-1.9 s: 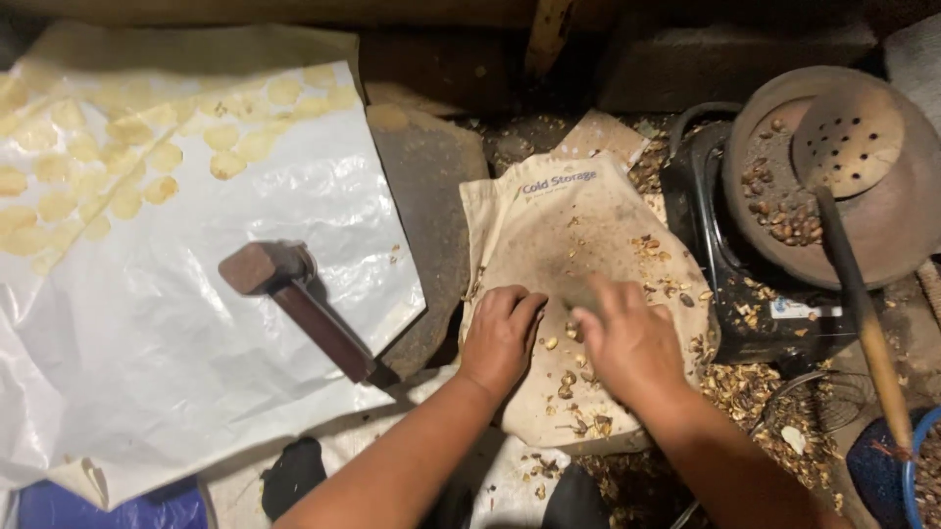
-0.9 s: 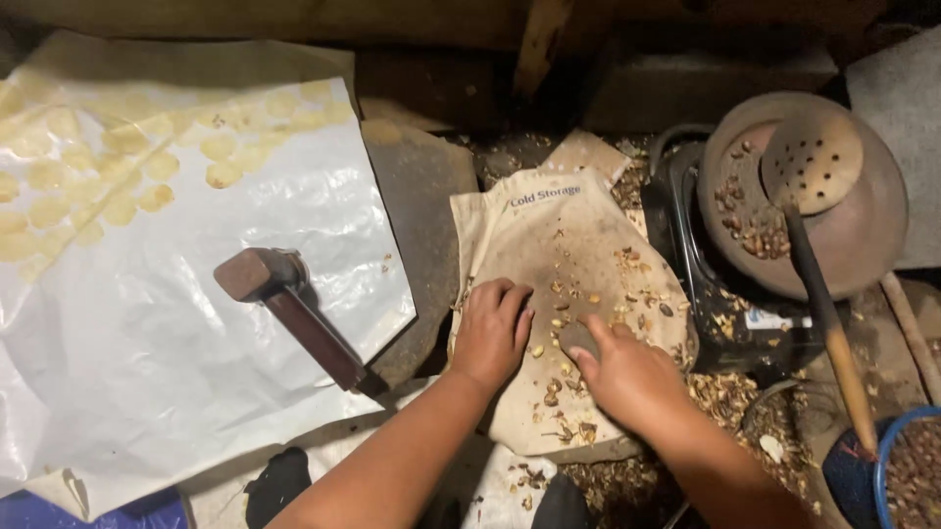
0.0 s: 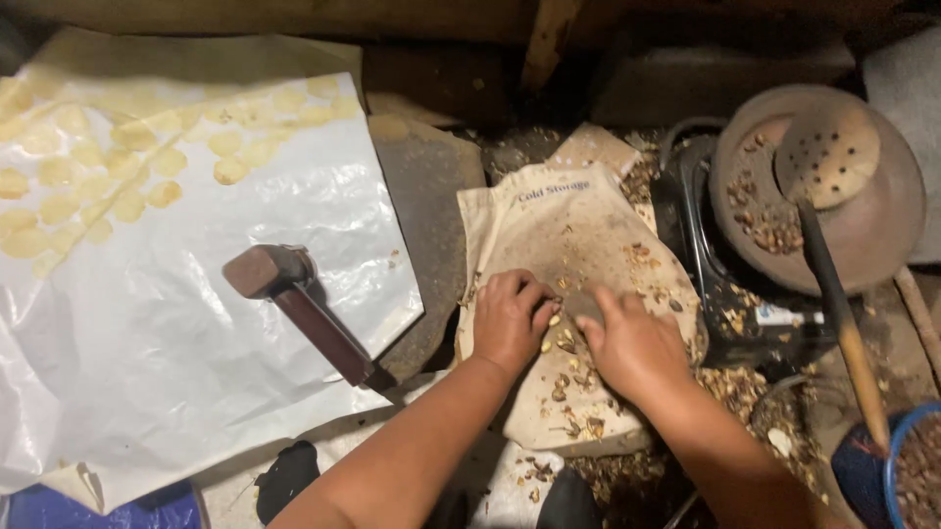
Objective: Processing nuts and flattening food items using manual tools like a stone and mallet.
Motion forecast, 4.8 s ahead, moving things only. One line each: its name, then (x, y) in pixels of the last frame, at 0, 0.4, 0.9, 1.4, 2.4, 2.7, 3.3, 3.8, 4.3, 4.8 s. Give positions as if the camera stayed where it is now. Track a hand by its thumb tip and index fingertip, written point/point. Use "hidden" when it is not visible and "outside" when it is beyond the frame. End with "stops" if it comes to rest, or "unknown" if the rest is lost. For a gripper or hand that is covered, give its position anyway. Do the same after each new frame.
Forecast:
round grey stone: (584, 309) (571, 289) (585, 309) (577, 293) (562, 290) (578, 299) (573, 312) (545, 286) (554, 301) (549, 284)
left hand: (554, 309)/(549, 299) (527, 314)/(532, 298) (559, 311)/(549, 302) (532, 312)/(535, 301) (525, 309)/(526, 303) (548, 311)/(538, 302) (531, 306)/(532, 272) (512, 339)/(509, 324) (529, 298)/(524, 258) (524, 315)/(511, 274)
right hand: (583, 326)/(590, 292) (572, 305)/(580, 272) (588, 326)/(585, 293) (578, 306)/(587, 276) (562, 311)/(566, 279) (583, 321)/(585, 285) (560, 329)/(556, 293) (544, 310)/(541, 274) (555, 322)/(557, 290) (549, 300)/(554, 266)

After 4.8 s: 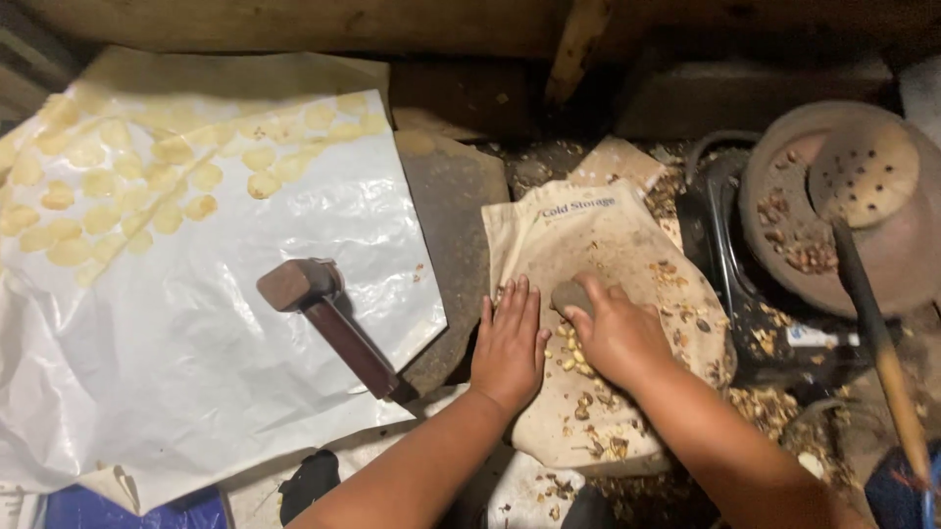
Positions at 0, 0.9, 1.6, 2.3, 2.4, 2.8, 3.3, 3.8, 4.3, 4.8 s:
round grey stone: (572, 298) (573, 289) (569, 296) (632, 285) stops
left hand: (548, 332)/(535, 289) (540, 323)/(543, 310) (550, 318)/(541, 296) (521, 336)/(532, 342) (520, 347)/(526, 344) (547, 387)/(535, 364) (535, 374)/(541, 370) (562, 307)/(556, 315) (587, 386)/(586, 373) (571, 355)/(569, 353)
right hand: (573, 317)/(578, 282) (581, 307)/(576, 271) (570, 316)/(557, 292) (586, 352)/(583, 343) (596, 349)/(597, 341) (613, 358)/(601, 354) (623, 364)/(614, 354) (589, 350)/(578, 333) (637, 358)/(628, 343) (616, 391)/(603, 382)

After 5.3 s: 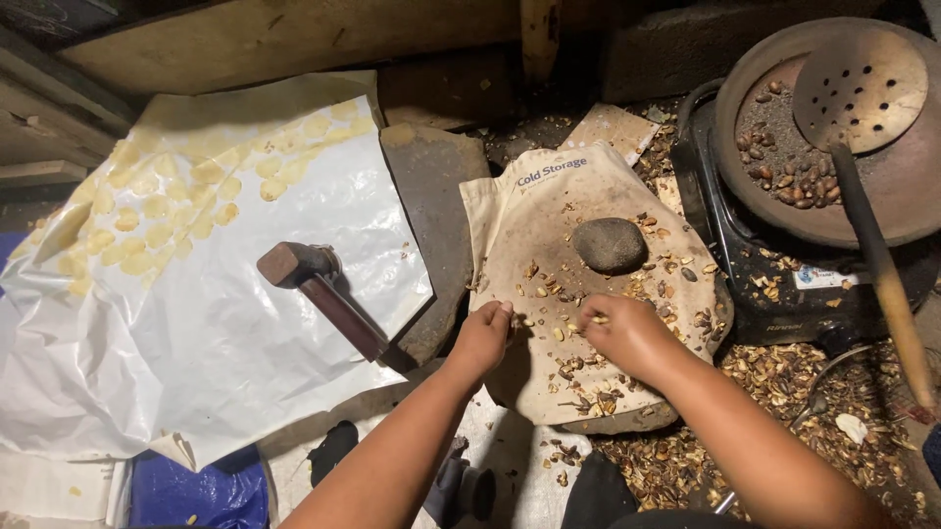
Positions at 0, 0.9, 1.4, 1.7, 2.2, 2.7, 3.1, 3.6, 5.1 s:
handful of pale yellow nut kernels: hidden hidden hidden hidden (509, 322) (542, 334) (552, 333) (557, 338) (556, 313)
left hand: (511, 307)/(516, 323) (524, 316)/(528, 308) (523, 317)/(520, 316) (518, 318)/(524, 316) (508, 297)/(519, 297) (534, 299)/(562, 296) (538, 304)/(569, 290) (553, 305)/(573, 295) (544, 289)/(561, 281)
right hand: (590, 333)/(583, 329) (554, 336)/(562, 331) (544, 291)/(546, 290) (561, 304)/(563, 297) (572, 330)/(578, 328) (555, 329)/(544, 324) (603, 300)/(595, 300) (570, 330)/(567, 330) (613, 299)/(613, 284)

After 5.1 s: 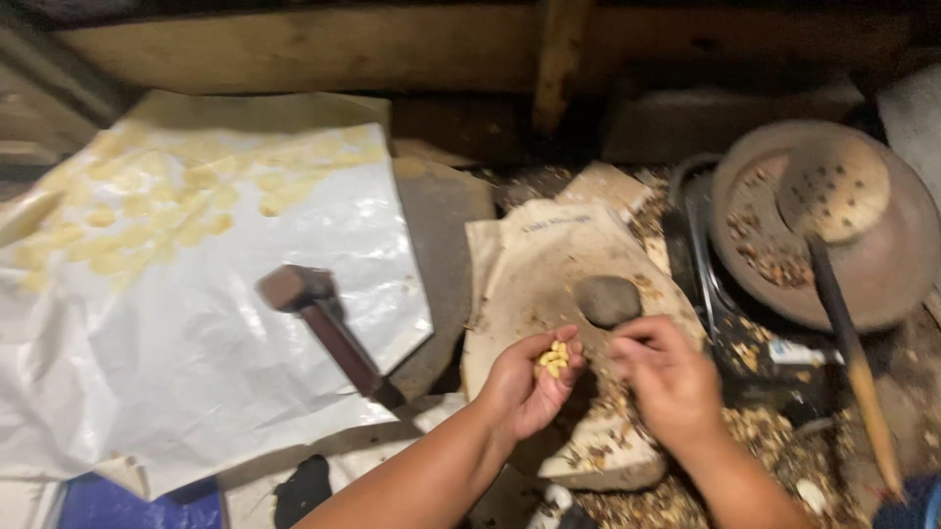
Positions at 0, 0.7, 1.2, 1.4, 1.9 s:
brown wooden-handled mallet: (319, 319) (305, 319) (380, 183) (367, 164) (321, 113)
left hand: (551, 336)/(567, 330) (252, 225)/(260, 220) (361, 212)/(355, 209) (339, 208)/(341, 207) (354, 204)/(354, 207)
right hand: (620, 354)/(621, 339) (276, 317)/(315, 289) (358, 177)/(396, 202) (346, 178)/(361, 227) (317, 111)/(332, 117)

